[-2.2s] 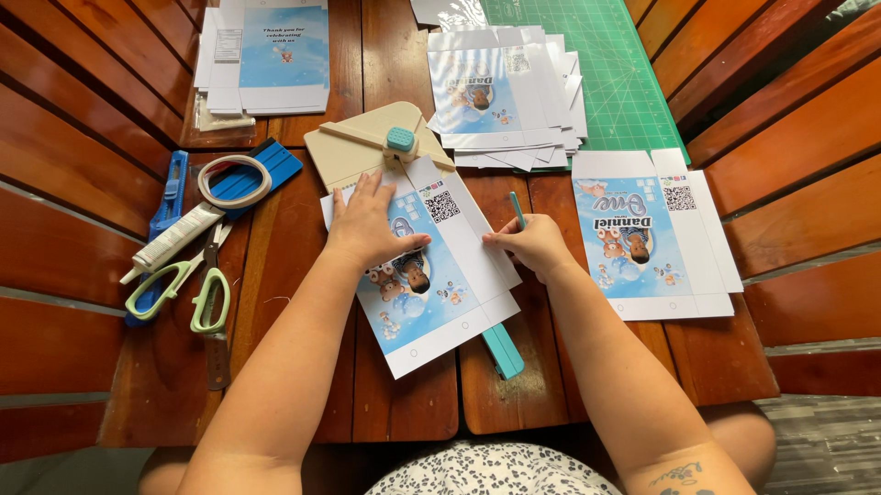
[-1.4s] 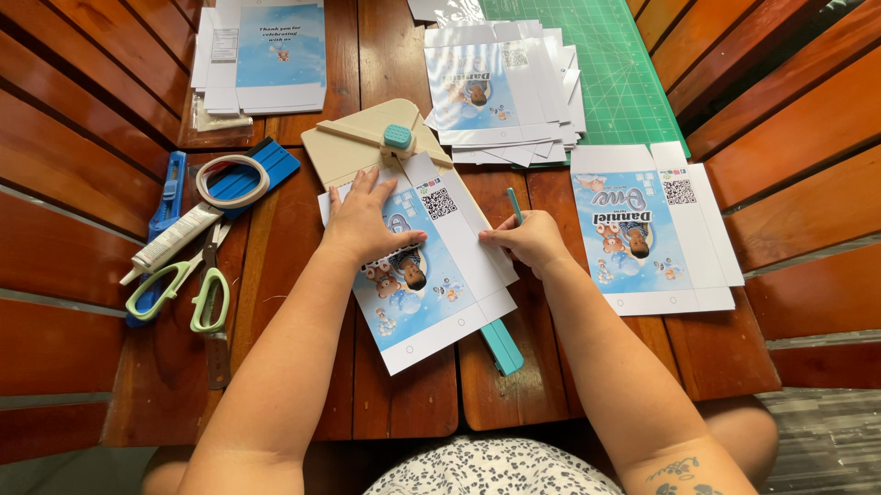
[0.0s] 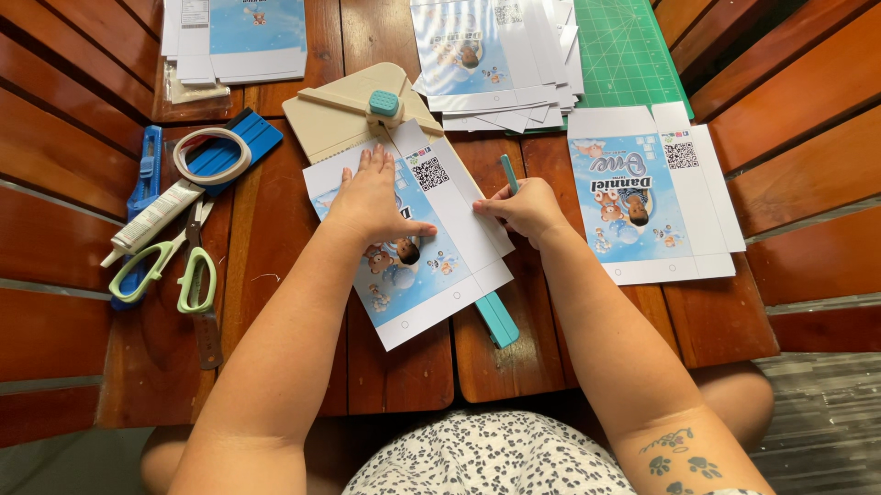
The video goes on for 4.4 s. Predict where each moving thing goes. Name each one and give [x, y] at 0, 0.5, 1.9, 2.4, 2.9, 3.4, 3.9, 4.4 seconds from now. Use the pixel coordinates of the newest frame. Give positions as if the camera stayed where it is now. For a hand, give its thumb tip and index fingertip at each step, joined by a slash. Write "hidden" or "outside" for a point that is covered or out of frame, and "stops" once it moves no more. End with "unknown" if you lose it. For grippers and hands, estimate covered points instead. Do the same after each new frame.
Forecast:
teal scoring stylus: [511, 177] [526, 158] [433, 154] [459, 196] [513, 280] [568, 272] [478, 245] [467, 240]
blue and white printed box template: [407, 234] [409, 234] [403, 238] [404, 237] [406, 233] [407, 237] [362, 282] [355, 236]
left hand: [441, 231]/[389, 157] [439, 234]/[387, 157] [438, 234]/[388, 157] [440, 232]/[389, 156] [443, 233]/[389, 157] [445, 232]/[386, 160] [451, 246]/[417, 180] [422, 205]/[386, 144]
right hand: [477, 208]/[492, 209] [522, 126]/[489, 154] [419, 153]/[409, 154] [445, 196]/[435, 195] [497, 276]/[484, 274] [542, 257]/[532, 285] [470, 257]/[464, 231] [462, 245]/[450, 213]

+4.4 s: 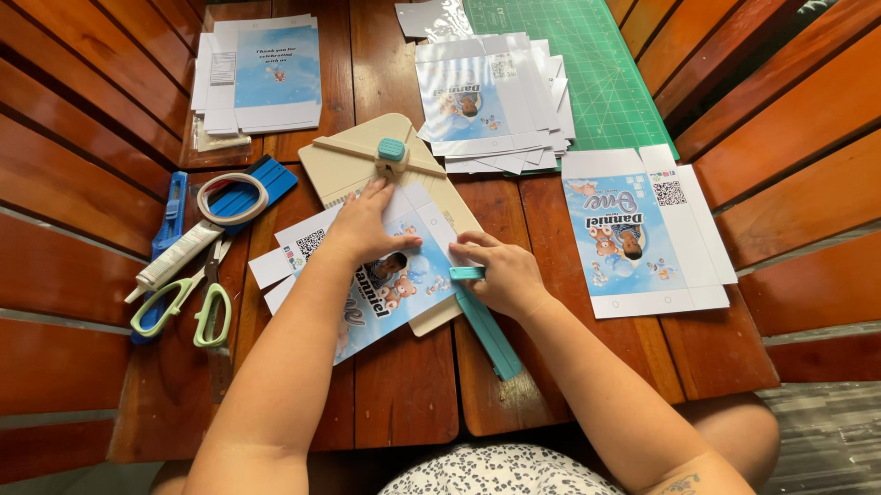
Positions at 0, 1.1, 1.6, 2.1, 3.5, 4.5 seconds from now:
teal scoring stylus: [468, 274] [462, 269] [462, 268] [469, 261] [496, 216] [430, 181]
right hand: [464, 279]/[451, 248] [464, 277]/[445, 241] [464, 279]/[445, 243] [465, 268]/[448, 244] [474, 202]/[460, 203] [414, 175]/[409, 177]

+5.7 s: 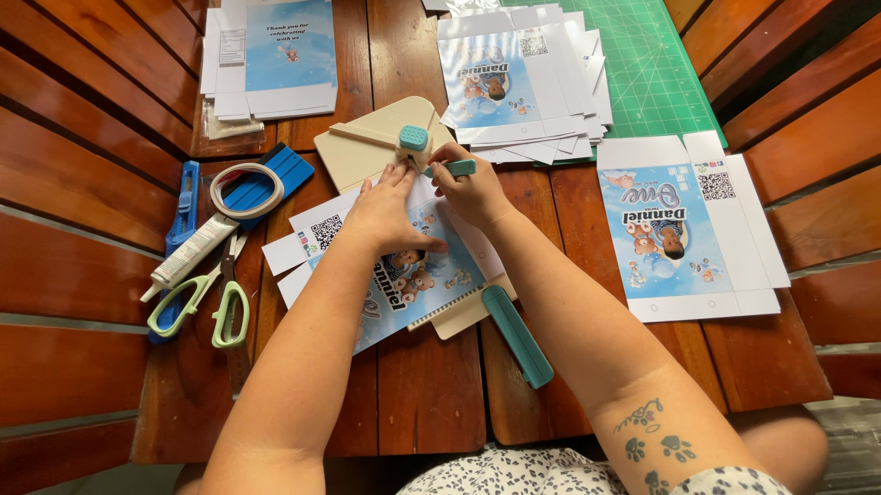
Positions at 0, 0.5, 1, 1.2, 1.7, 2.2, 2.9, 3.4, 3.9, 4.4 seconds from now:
teal scoring stylus: [454, 168] [456, 166] [452, 168] [451, 170] [483, 216] [518, 274] [499, 216] [616, 195] [554, 159] [780, 236]
blue and white printed box template: [383, 263] [382, 261] [384, 261] [384, 265] [386, 267] [387, 267] [394, 282] [507, 145] [556, 69] [540, 86]
left hand: [452, 249]/[415, 167] [452, 250]/[415, 168] [455, 251]/[416, 167] [453, 249]/[416, 167] [455, 250]/[416, 168] [456, 248]/[416, 167] [460, 257]/[414, 181] [334, 150]/[300, 129] [451, 218]/[430, 190] [449, 220]/[430, 197]
right hand: [436, 163]/[429, 163] [439, 162]/[433, 164] [436, 164]/[433, 167] [433, 167]/[434, 172] [463, 216]/[465, 222] [499, 268]/[499, 274] [474, 243]/[483, 235] [586, 187]/[595, 176] [548, 125]/[556, 139] [725, 252]/[782, 252]

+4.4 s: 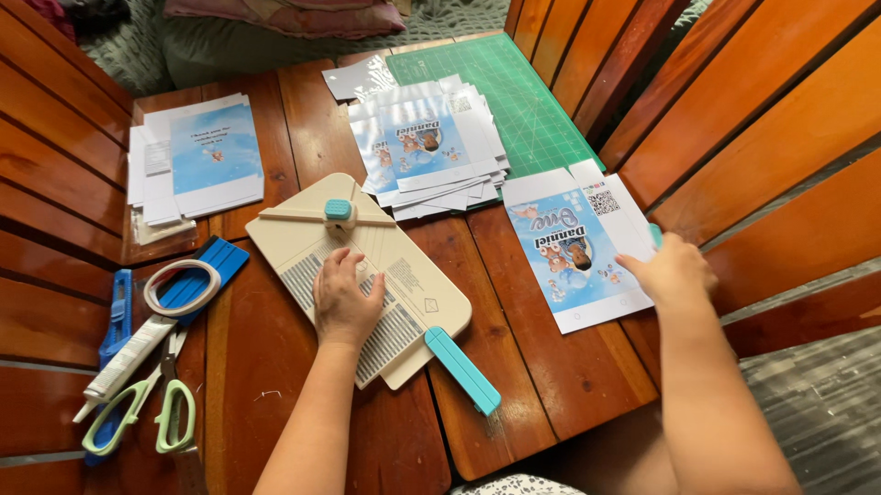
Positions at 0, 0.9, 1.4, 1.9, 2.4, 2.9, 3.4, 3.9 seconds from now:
teal scoring stylus: [657, 237] [704, 276] [729, 269] [695, 254] [559, 291] [434, 290] [424, 297] [424, 297]
blue and white printed box template: [584, 245] [594, 251] [612, 248] [548, 157] [349, 337] [340, 341] [335, 336] [332, 335]
left hand: [382, 277]/[361, 260] [377, 275]/[360, 261] [376, 276]/[360, 261] [394, 267]/[389, 224] [324, 327]/[308, 305] [398, 310]/[353, 261] [389, 302]/[345, 252] [387, 299]/[344, 250]
right hand: [620, 258]/[664, 249] [667, 303]/[689, 301] [696, 280]/[698, 289] [659, 237]/[670, 241] [591, 255]/[528, 278] [414, 296]/[418, 293] [406, 311]/[418, 297] [407, 309]/[418, 298]

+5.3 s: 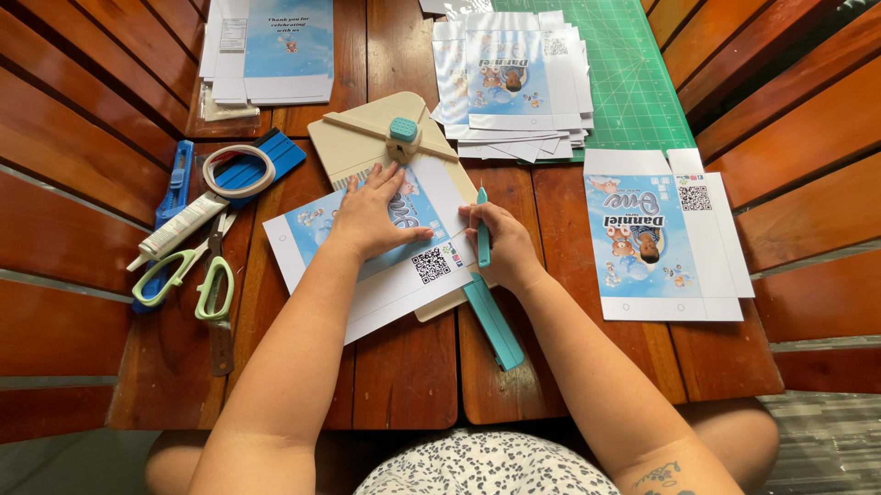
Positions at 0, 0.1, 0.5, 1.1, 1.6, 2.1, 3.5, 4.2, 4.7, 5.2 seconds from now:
teal scoring stylus: [483, 228] [483, 228] [482, 228] [482, 229] [481, 228] [489, 216] [433, 158] [458, 199] [478, 235] [492, 257]
right hand: [467, 231]/[476, 233] [466, 231]/[476, 234] [465, 232]/[475, 233] [463, 232]/[475, 233] [463, 231]/[475, 233] [463, 220]/[475, 213] [420, 157]/[414, 158] [444, 200]/[436, 199] [463, 235]/[453, 233] [480, 252]/[468, 251]

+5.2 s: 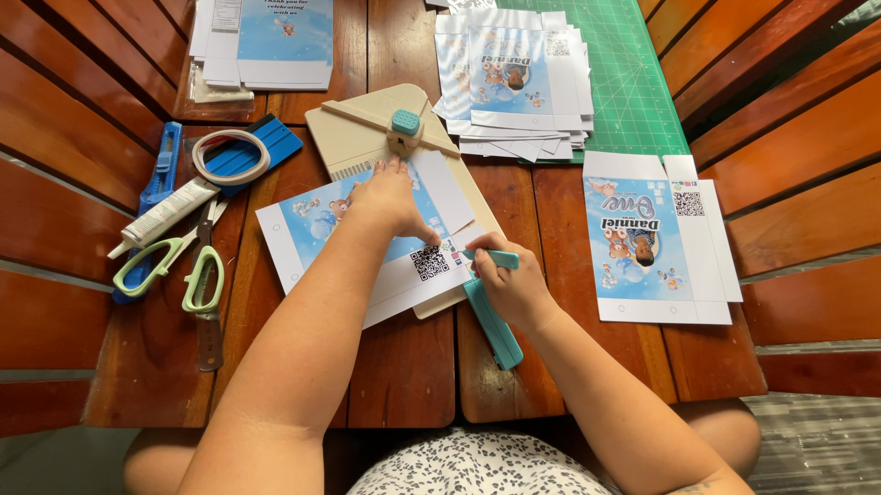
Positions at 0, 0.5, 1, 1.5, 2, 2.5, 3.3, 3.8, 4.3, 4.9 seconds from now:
teal scoring stylus: [493, 257] [526, 256] [502, 260] [483, 227] stops
blue and white printed box template: [372, 243] [373, 247] [396, 288] [385, 266] [385, 261] stops
left hand: [444, 241]/[402, 166] [444, 241]/[400, 172] [456, 263]/[442, 207] [430, 219]/[403, 168] [429, 216]/[401, 163] [428, 216]/[402, 162] [428, 216]/[402, 162] [432, 231]/[398, 160] stops
right hand: [480, 252]/[468, 251] [506, 249]/[491, 247] [475, 266]/[491, 258] [456, 244]/[473, 228] [457, 236]/[471, 221] stops

